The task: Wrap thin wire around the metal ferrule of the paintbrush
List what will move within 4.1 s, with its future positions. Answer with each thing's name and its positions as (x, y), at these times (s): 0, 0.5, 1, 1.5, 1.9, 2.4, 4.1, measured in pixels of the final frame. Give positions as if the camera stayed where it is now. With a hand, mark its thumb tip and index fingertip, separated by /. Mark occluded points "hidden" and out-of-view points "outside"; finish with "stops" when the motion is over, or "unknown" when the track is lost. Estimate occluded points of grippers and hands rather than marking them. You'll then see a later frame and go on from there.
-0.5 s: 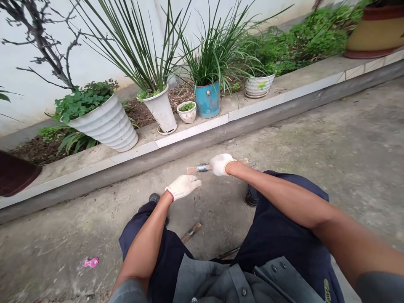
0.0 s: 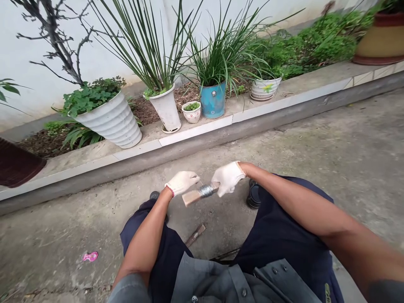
wooden brush stick with thick wire coil: (215, 186) (213, 165) (216, 193) (209, 164) (214, 190) (212, 164) (224, 180)
thin metal wire: (201, 183) (203, 176) (203, 188) (201, 174) (199, 186) (201, 174) (208, 187)
left hand: (200, 181)/(197, 186) (204, 185)/(198, 192) (200, 182)/(195, 187) (204, 186)/(199, 192) (196, 178)/(191, 184) (203, 186)/(198, 192) (206, 188)/(198, 195)
right hand: (221, 197)/(224, 194) (211, 173)/(214, 170) (225, 202)/(227, 197) (208, 173)/(211, 169) (221, 199)/(223, 195) (212, 172)/(214, 168) (229, 187)/(227, 185)

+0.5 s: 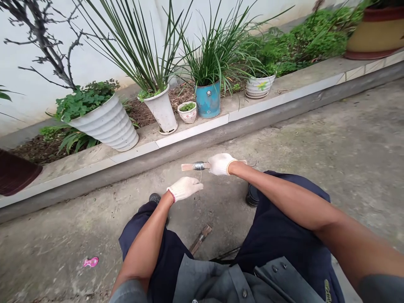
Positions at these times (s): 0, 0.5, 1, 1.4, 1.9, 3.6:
wooden brush stick with thick wire coil: (210, 165) (214, 193) (206, 164) (212, 190) (210, 164) (222, 179)
thin metal wire: (201, 176) (201, 188) (199, 174) (197, 186) (199, 174) (206, 187)
left hand: (202, 185)/(196, 193) (197, 183)/(193, 188) (202, 187)/(197, 193) (193, 178)/(189, 185) (201, 187)/(196, 193) (204, 189)/(197, 195)
right hand: (209, 173)/(212, 169) (223, 201)/(225, 197) (205, 173)/(209, 169) (219, 199)/(221, 194) (210, 172)/(212, 168) (227, 187)/(225, 184)

